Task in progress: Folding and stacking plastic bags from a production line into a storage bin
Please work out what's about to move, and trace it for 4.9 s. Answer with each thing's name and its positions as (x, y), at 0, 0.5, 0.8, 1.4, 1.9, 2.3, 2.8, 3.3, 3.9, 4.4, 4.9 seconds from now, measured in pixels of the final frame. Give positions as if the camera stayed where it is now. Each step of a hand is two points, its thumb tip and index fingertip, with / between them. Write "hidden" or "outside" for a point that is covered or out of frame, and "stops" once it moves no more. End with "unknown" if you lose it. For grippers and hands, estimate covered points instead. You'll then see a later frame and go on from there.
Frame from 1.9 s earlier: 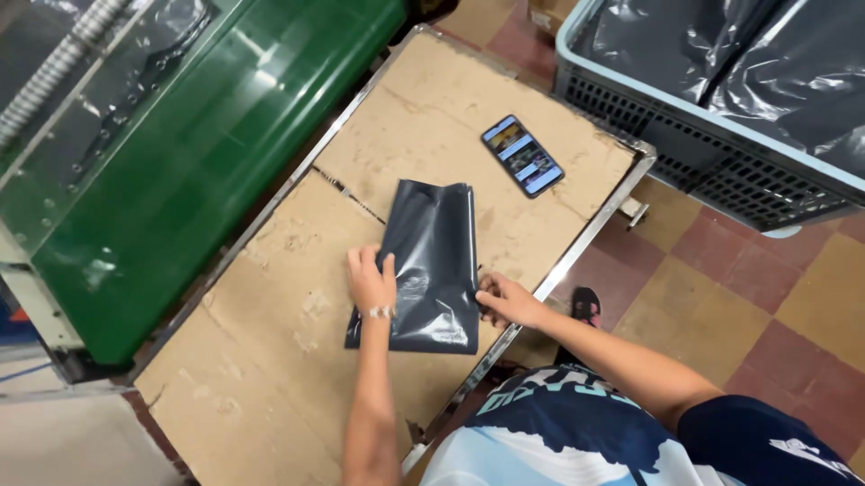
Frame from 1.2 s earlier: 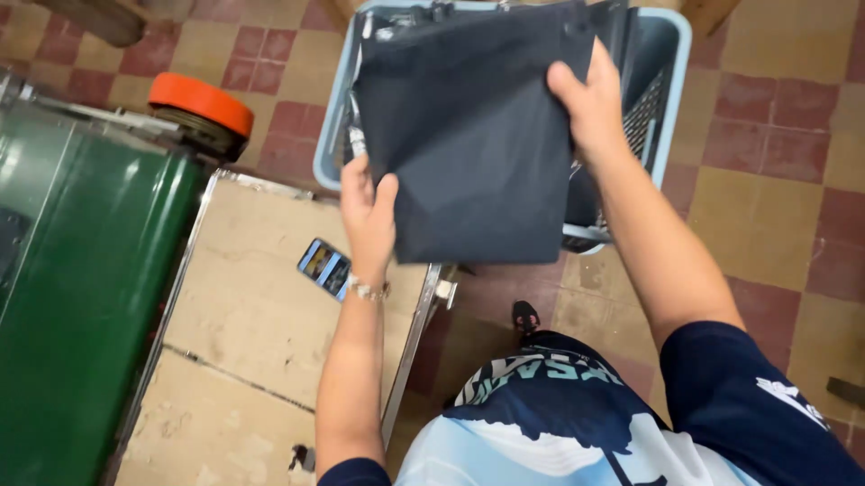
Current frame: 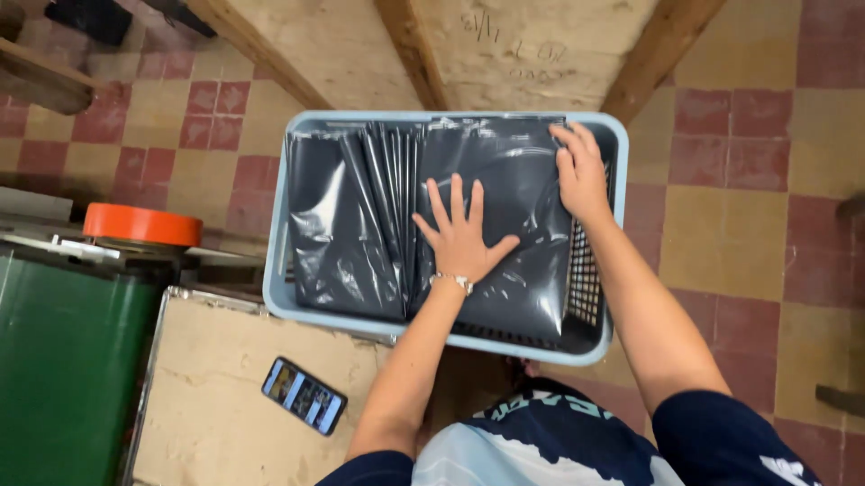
folded black plastic bag: (497, 223) (503, 224) (515, 206) (538, 169) (538, 169) hidden hidden hidden hidden hidden hidden
left hand: (520, 241)/(479, 185) (516, 237)/(475, 181) (507, 240)/(475, 189) outside outside outside outside outside outside outside outside
right hand: (563, 149)/(551, 126) (561, 149)/(545, 128) (559, 143)/(544, 125) (430, 329)/(415, 324) outside outside outside outside outside outside outside/(229, 470)

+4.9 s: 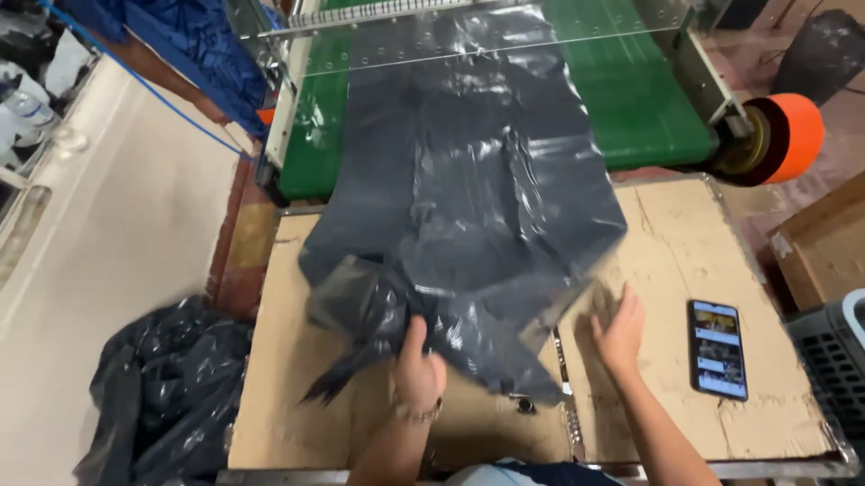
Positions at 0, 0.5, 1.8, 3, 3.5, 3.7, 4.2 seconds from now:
black plastic bag: (459, 203) (472, 305) (479, 255) (470, 281) (461, 261) (468, 224) (470, 228)
left hand: (416, 324)/(420, 318) (300, 338)/(291, 330) (348, 382)/(344, 382) (318, 410)/(313, 416) (459, 399)/(438, 363) (463, 326)/(450, 295) (466, 272)/(456, 256)
right hand: (595, 315)/(629, 284) (701, 401)/(695, 371) (641, 356)/(675, 339) (670, 393)/(678, 374) (514, 376)/(515, 338) (487, 333)/(484, 299) (563, 186)/(593, 170)

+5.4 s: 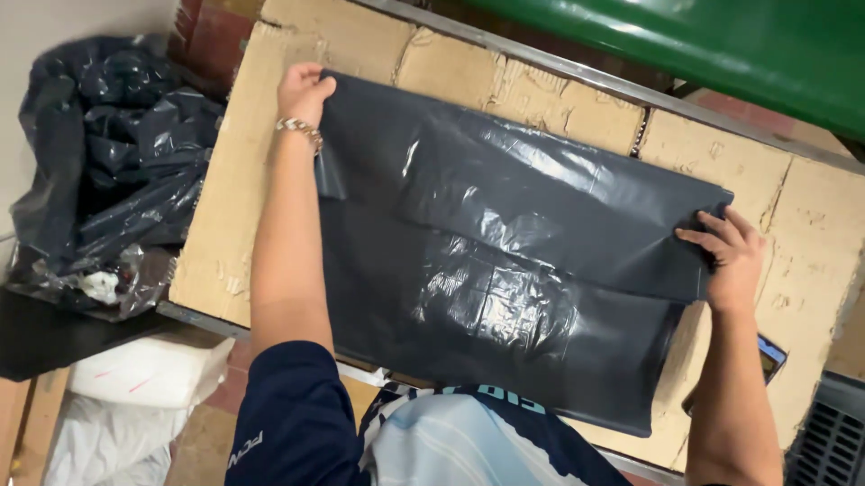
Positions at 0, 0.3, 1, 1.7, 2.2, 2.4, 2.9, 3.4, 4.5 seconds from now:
black plastic bag: (500, 257) (493, 252) (494, 246) (463, 293) (470, 305) (475, 305) (483, 298) (486, 301) (489, 313)
left hand: (333, 83)/(321, 69) (412, 115)/(396, 77) (355, 86)/(350, 79) (293, 311)/(298, 314) (433, 341)/(433, 298) (377, 303)/(353, 260) (407, 265)/(387, 211) (373, 337)/(366, 335) (365, 394)/(347, 376)
right hand: (701, 237)/(684, 231) (695, 221)/(678, 184) (693, 197)/(693, 184) (607, 407)/(600, 383) (444, 361)/(475, 314) (493, 359)/(535, 322) (528, 292)/(574, 261) (380, 360)/(399, 320) (381, 379)/(388, 351)

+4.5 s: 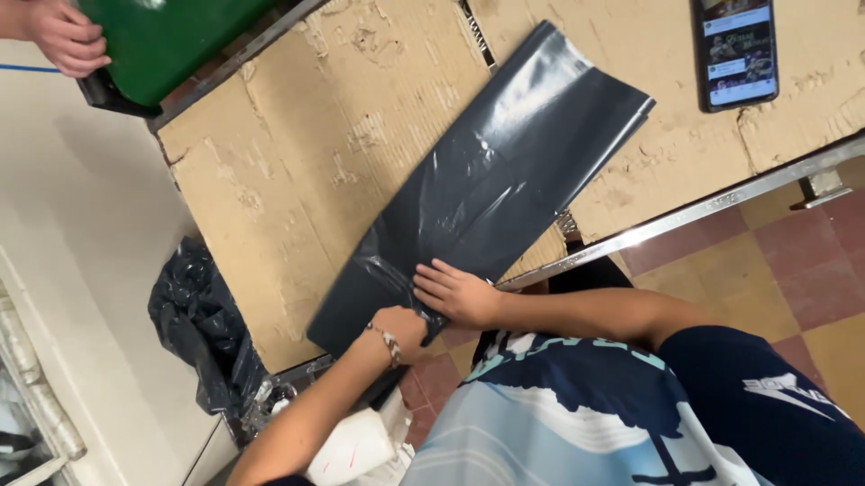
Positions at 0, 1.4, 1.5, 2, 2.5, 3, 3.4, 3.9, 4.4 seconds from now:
black plastic bag: (473, 203) (546, 183) (568, 196) outside outside outside outside outside outside
left hand: (435, 339)/(415, 336) (500, 132)/(484, 120) (522, 152)/(506, 138) outside outside outside outside outside (584, 247)/(574, 223)
right hand: (429, 316)/(415, 292) (594, 237)/(592, 224) (619, 227)/(621, 205) outside outside outside outside outside (753, 148)/(750, 136)

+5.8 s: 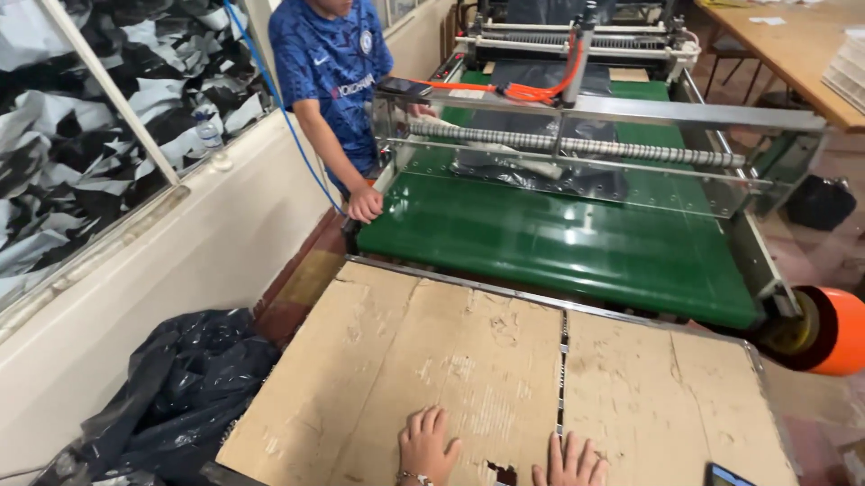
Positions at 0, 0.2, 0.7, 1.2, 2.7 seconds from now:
black plastic bag: (541, 142) (541, 142) (541, 142) (541, 142) (498, 306)
left hand: (460, 443)/(446, 411) (462, 442)/(448, 410) (465, 438)/(450, 407) (469, 391)/(462, 381) (418, 366)/(431, 355)
right hand: (533, 462)/(554, 432) (533, 466)/(556, 431) (541, 461)/(559, 428) (538, 463)/(551, 427) (620, 451)/(657, 438)

